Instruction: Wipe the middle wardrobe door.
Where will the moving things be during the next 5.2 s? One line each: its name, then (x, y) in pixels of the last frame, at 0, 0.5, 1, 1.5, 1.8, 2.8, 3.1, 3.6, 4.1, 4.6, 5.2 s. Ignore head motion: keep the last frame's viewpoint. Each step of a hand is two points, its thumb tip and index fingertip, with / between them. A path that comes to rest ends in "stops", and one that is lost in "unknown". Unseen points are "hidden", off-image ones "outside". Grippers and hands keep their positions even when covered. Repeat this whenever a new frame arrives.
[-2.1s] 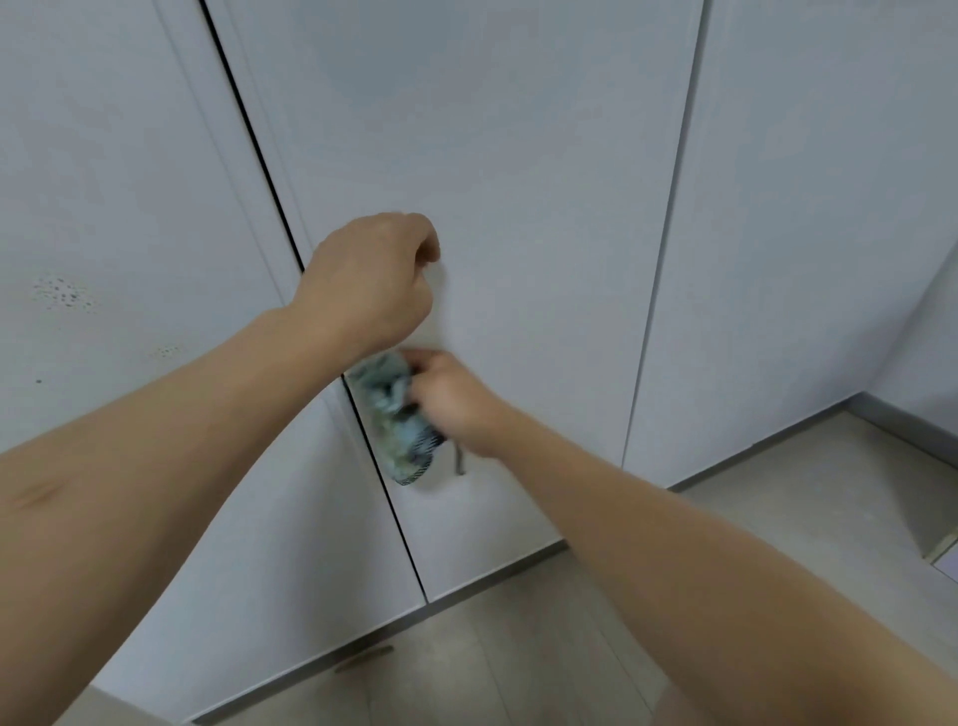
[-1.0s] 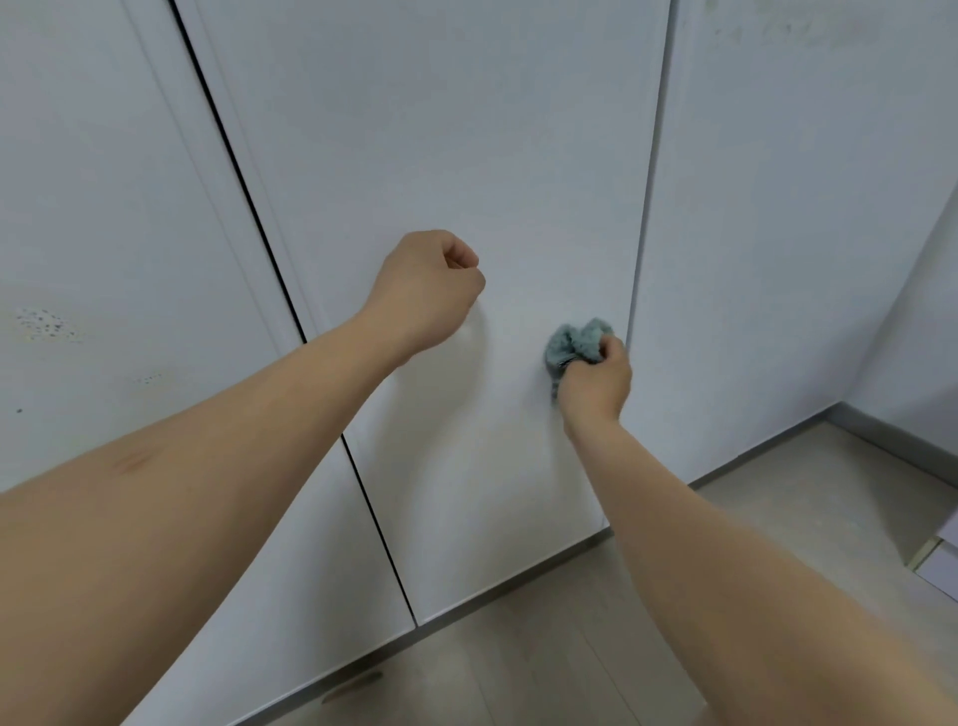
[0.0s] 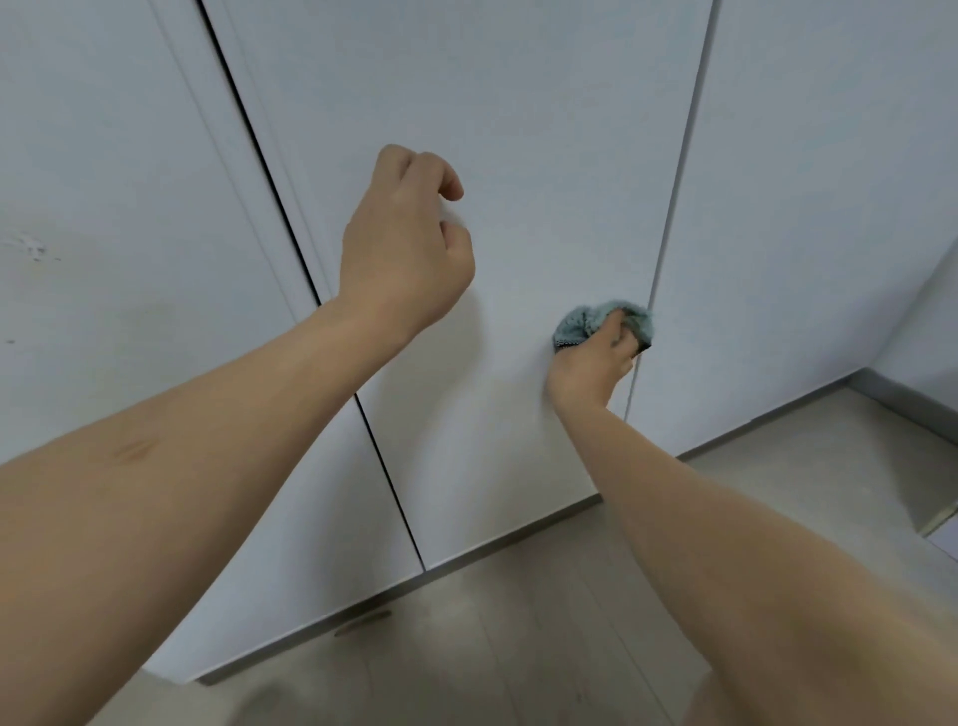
blue-green cleaning cloth: (602, 325) (457, 263) (424, 371) (585, 307) (591, 381) (454, 432) (582, 339) (528, 437) (471, 265) (591, 399) (526, 265)
left hand: (434, 227)/(450, 197) (393, 246)/(411, 229) (372, 257)/(397, 244) (439, 327)/(462, 281) (403, 367)/(452, 269) (392, 380)/(418, 280) (403, 383)/(441, 297) (402, 382)/(441, 297) (400, 327)/(429, 267) (398, 371)/(432, 323) (415, 373)/(440, 297)
right hand: (576, 349)/(620, 313) (428, 330)/(429, 264) (443, 418)/(414, 385) (565, 344)/(580, 277) (567, 386)/(602, 384) (477, 451)/(449, 433) (551, 379)/(584, 322) (499, 404)/(492, 433) (391, 351)/(421, 274) (551, 432)/(616, 380) (461, 304)/(504, 255)

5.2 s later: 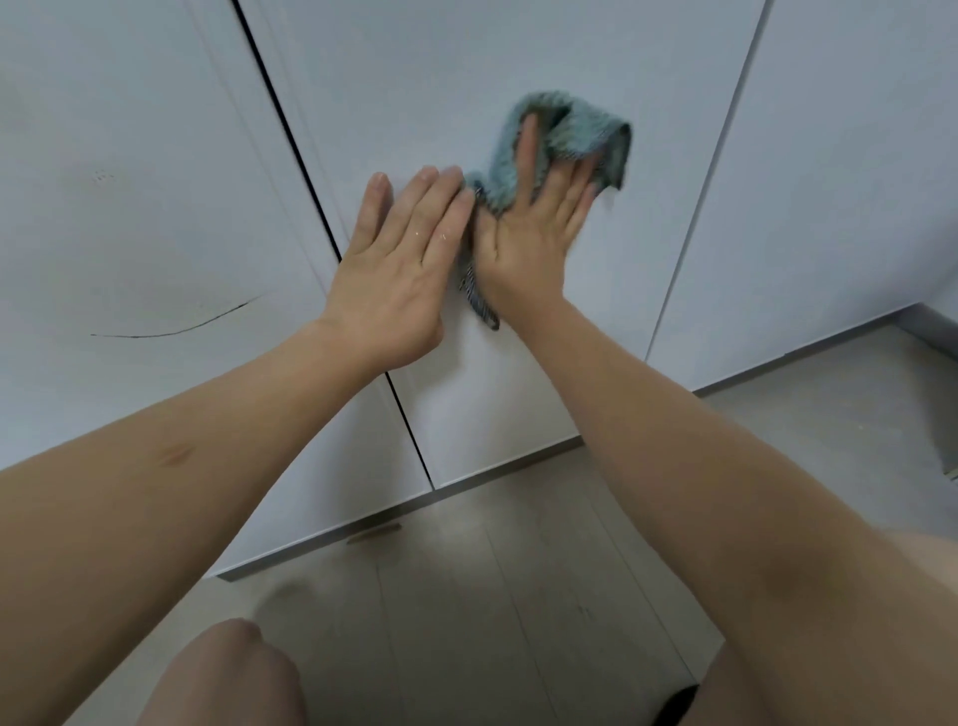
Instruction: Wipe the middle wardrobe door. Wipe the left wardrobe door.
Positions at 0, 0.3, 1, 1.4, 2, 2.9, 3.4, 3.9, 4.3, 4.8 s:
blue-green cleaning cloth: (557, 147) (639, 282) (566, 183) outside hidden hidden hidden hidden hidden hidden
left hand: (423, 275)/(453, 182) (410, 279)/(456, 188) (438, 128)/(438, 76) outside unknown
right hand: (477, 195)/(531, 135) (609, 266)/(656, 280) (492, 142)/(576, 152) outside unknown

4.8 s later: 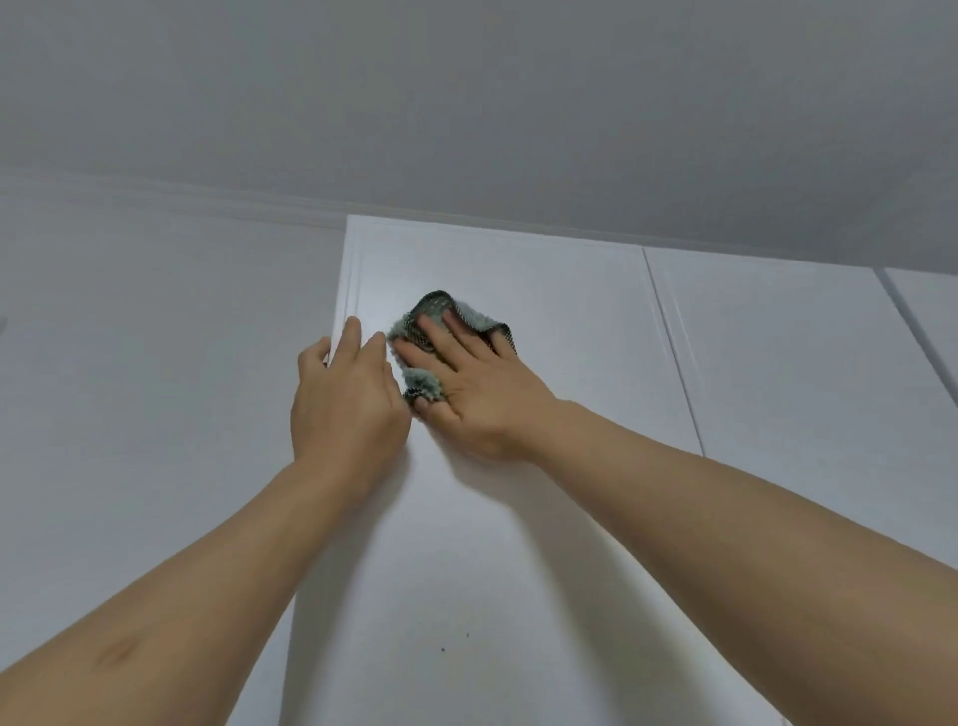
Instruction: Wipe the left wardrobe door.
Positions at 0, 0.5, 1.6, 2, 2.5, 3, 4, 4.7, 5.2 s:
blue-green cleaning cloth: (446, 335) (608, 318) (534, 356) (468, 399) (713, 472) (553, 490) (414, 475) (723, 522) (457, 573)
left hand: (376, 364)/(380, 371) (330, 399)/(320, 317) (330, 391)/(313, 339) (394, 399)/(347, 358) (439, 410)/(361, 365) (454, 425)/(357, 369) (396, 466)/(327, 425) (365, 529)/(324, 470) (379, 518)/(322, 469)
right hand: (417, 390)/(402, 335) (552, 323)/(584, 290) (466, 380)/(499, 332) (427, 457)/(421, 394) (648, 493)/(679, 441) (533, 569)/(515, 488) (322, 594)/(352, 485) (670, 565)/(687, 500) (365, 665)/(391, 561)

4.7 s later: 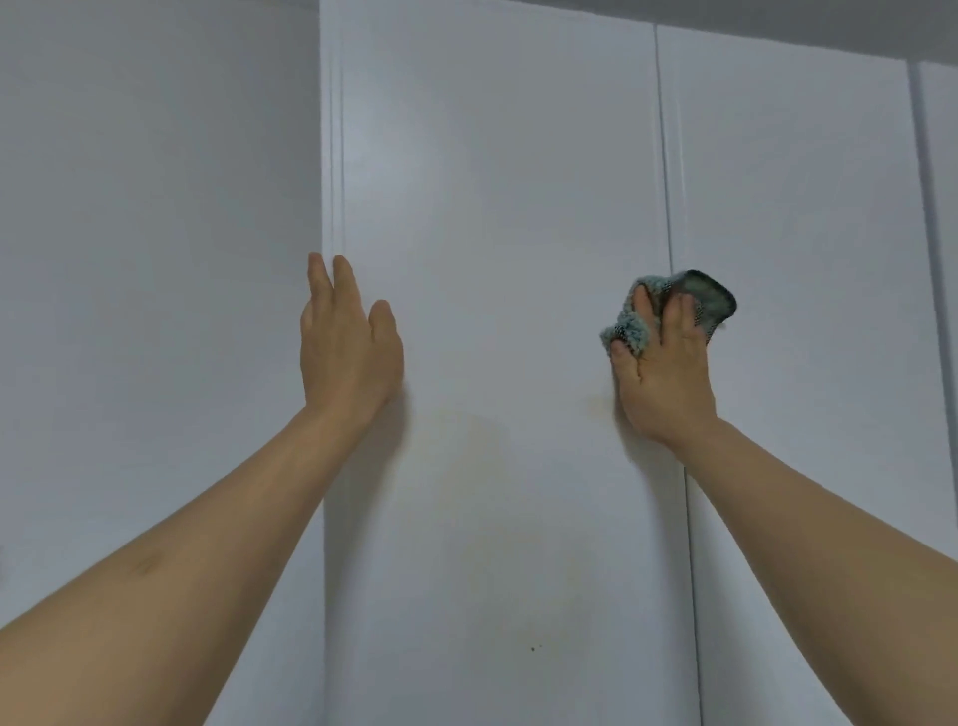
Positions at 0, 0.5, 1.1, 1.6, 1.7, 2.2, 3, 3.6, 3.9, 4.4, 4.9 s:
blue-green cleaning cloth: (671, 307) (449, 341) (654, 334) (401, 317) (394, 362) (563, 397) (386, 505) (553, 533) (537, 501) (641, 378) (426, 526)
left hand: (373, 302)/(332, 256) (384, 292)/(331, 256) (365, 306)/(321, 270) (321, 335)/(306, 303) (340, 339)/(319, 305) (403, 370)/(359, 311) (375, 365)/(330, 300) (498, 506)/(509, 516) (548, 425)/(549, 438) (385, 387)/(374, 343) (357, 412)/(328, 368)
right hand: (621, 339)/(646, 292) (383, 398)/(396, 331) (605, 368)/(625, 317) (334, 372)/(350, 302) (333, 437)/(342, 357) (529, 446)/(526, 386) (372, 530)/(352, 553) (544, 440)/(572, 465) (525, 527)/(517, 482) (607, 367)/(623, 339) (410, 605)/(383, 561)

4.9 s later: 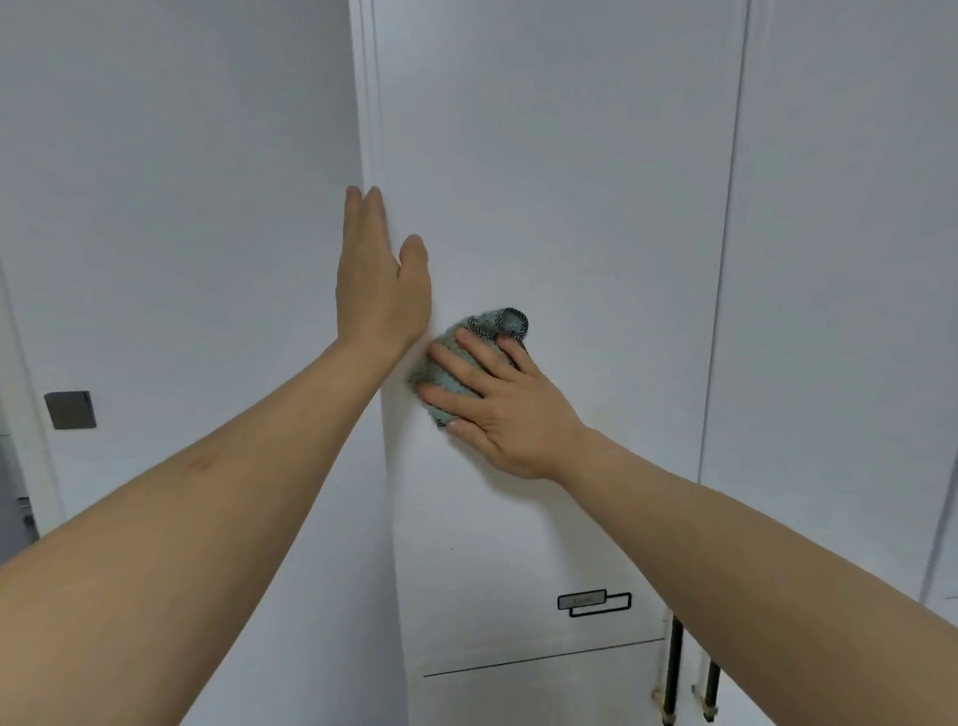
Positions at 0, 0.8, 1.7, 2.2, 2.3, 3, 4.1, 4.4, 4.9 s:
blue-green cleaning cloth: (469, 356) (507, 390) (540, 460) (667, 353) (616, 416) (562, 218) (444, 495) (560, 525) (624, 403)
left hand: (404, 242)/(371, 200) (414, 264)/(380, 201) (492, 359)/(506, 266) (460, 380)/(478, 292) (464, 385)/(486, 297) (368, 351)/(366, 283) (381, 408)/(388, 341) (428, 436)/(435, 364) (504, 441)/(505, 352)
right hand: (456, 418)/(431, 384) (516, 430)/(475, 407) (577, 478)/(542, 460) (666, 376)/(673, 338) (607, 444)/(615, 405) (567, 266)/(558, 203) (468, 521)/(420, 501) (579, 541)/(540, 539) (631, 431)/(614, 396)

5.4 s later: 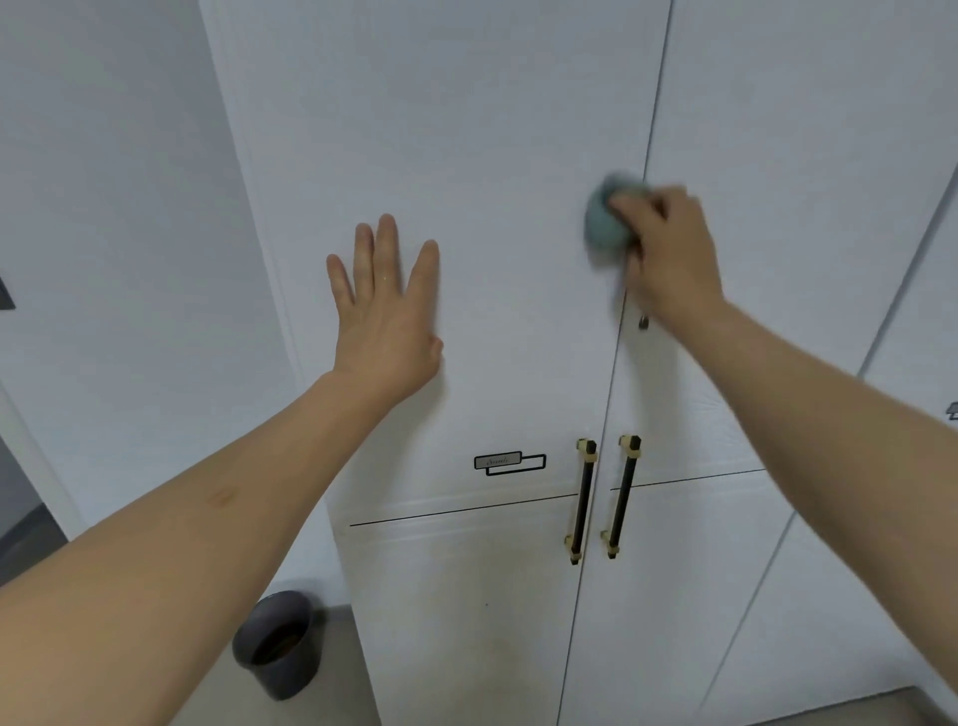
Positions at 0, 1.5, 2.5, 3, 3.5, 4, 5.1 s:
blue-green cleaning cloth: (615, 217) (366, 537) (385, 496) (525, 497) (445, 494) (531, 522) (453, 528)
left hand: (422, 339)/(422, 249) (290, 487)/(291, 423) (353, 502)/(357, 449) (363, 528)/(367, 471) (367, 527)/(363, 468) (372, 541)/(370, 483) (356, 583)/(373, 528)
right hand: (615, 219)/(620, 213) (401, 564)/(364, 539) (396, 535)/(380, 512) (535, 527)/(521, 497) (458, 527)/(450, 479) (523, 553)/(545, 513) (446, 563)/(454, 518)

